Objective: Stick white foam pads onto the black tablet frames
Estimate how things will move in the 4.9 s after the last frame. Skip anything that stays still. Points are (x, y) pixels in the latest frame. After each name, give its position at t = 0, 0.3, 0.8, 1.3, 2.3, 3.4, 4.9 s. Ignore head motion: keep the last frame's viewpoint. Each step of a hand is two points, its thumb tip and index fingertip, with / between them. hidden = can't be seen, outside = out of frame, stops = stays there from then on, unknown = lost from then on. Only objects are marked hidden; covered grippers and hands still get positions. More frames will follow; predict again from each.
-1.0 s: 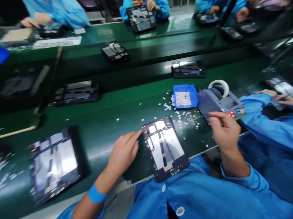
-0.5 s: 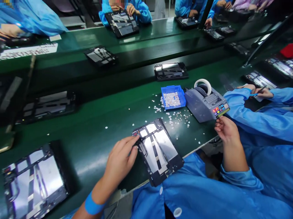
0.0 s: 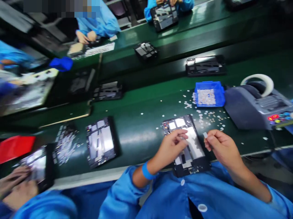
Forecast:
black tablet frame: (185, 146) (185, 146) (185, 146) (185, 146) (185, 146) (185, 146) (97, 142)
small white tape strip: (206, 135) (178, 133) hidden hidden hidden hidden hidden
left hand: (185, 142)/(186, 134) (170, 135)/(170, 137) (166, 134)/(168, 133) (167, 135)/(168, 134) (167, 124)/(167, 127) (165, 125)/(164, 122) (90, 145)/(80, 135)
right hand: (206, 136)/(207, 140) (183, 133)/(181, 135) (176, 125)/(169, 124) (177, 125)/(169, 123) (178, 123)/(170, 123) (177, 123)/(171, 123) (129, 98)/(132, 98)

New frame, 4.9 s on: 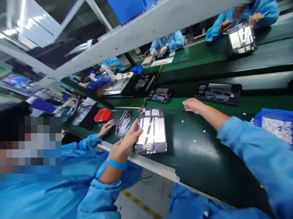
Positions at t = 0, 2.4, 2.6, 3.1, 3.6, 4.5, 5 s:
black tablet frame: (152, 130) (105, 130) stops
black tablet frame: (219, 93) (264, 83) (255, 179) (223, 179) (223, 175) (228, 181) (228, 181)
black tablet frame: (159, 95) (214, 165) (206, 173) hidden hidden hidden hidden
left hand: (144, 130)/(139, 120) (207, 188)/(203, 152) (196, 161)/(194, 149) (201, 170)/(194, 148) (208, 170)/(198, 146) (201, 142)/(203, 142) (204, 146)/(206, 145)
right hand: (179, 103)/(180, 103) outside/(291, 60) (260, 152)/(236, 143) (257, 154)/(252, 136) (238, 174)/(248, 157) (217, 141)/(209, 139) (208, 142)/(206, 143)

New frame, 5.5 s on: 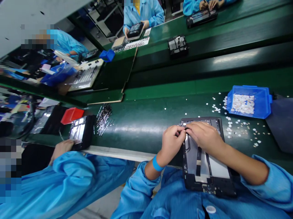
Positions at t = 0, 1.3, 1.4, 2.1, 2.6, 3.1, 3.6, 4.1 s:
left hand: (183, 131)/(186, 131) (184, 133)/(185, 133) (184, 132)/(184, 133) (178, 128)/(182, 124) (181, 130)/(185, 125) (174, 127)/(183, 123) (175, 128)/(182, 123) (178, 128)/(183, 124)
right hand: (189, 130)/(186, 129) (191, 128)/(190, 133) (199, 125)/(198, 128) (189, 122)/(192, 127) (190, 122)/(192, 127) (195, 129)/(187, 126) (197, 132)/(186, 129) (199, 130)/(187, 125)

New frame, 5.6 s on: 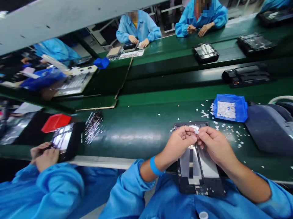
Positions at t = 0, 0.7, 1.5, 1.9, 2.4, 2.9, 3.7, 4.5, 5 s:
black tablet frame: (198, 159) (198, 159) (198, 159) (198, 159) (198, 159) (198, 159) (198, 159) (167, 146) (123, 136)
left hand: (199, 138)/(196, 133) (175, 138)/(178, 137) (176, 140)/(179, 139) (178, 128)/(178, 130) (178, 126)/(179, 129) (177, 127)/(178, 128) (178, 128)/(177, 123) (158, 144)/(158, 133) (153, 132)/(155, 128)
right hand: (195, 131)/(196, 136) (189, 129)/(181, 126) (191, 130)/(182, 127) (191, 130)/(183, 128) (191, 130)/(183, 128) (190, 129)/(182, 127) (191, 130)/(183, 128) (192, 152)/(185, 136) (197, 131)/(193, 128)

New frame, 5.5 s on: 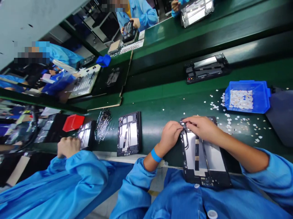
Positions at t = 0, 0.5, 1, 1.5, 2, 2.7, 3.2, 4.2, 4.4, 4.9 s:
right hand: (189, 125)/(183, 125) (185, 127)/(184, 128) (186, 129)/(184, 131) (238, 105)/(238, 106) (189, 127)/(187, 129) (190, 130)/(189, 132) (205, 120)/(204, 122) (186, 121)/(190, 127) (186, 122)/(189, 127) (186, 122)/(189, 124)

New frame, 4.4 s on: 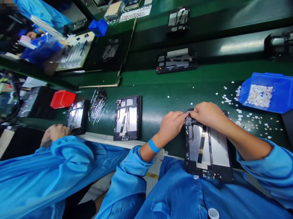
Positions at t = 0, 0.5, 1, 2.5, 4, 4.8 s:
left hand: (184, 120)/(189, 115) (183, 122)/(190, 116) (178, 120)/(186, 114) (186, 123)/(182, 115) (192, 123)/(195, 120) (197, 112)/(198, 114)
right hand: (193, 112)/(196, 118) (193, 113)/(195, 115) (200, 120)/(189, 115) outside (209, 118)/(201, 113) (210, 117)/(202, 112)

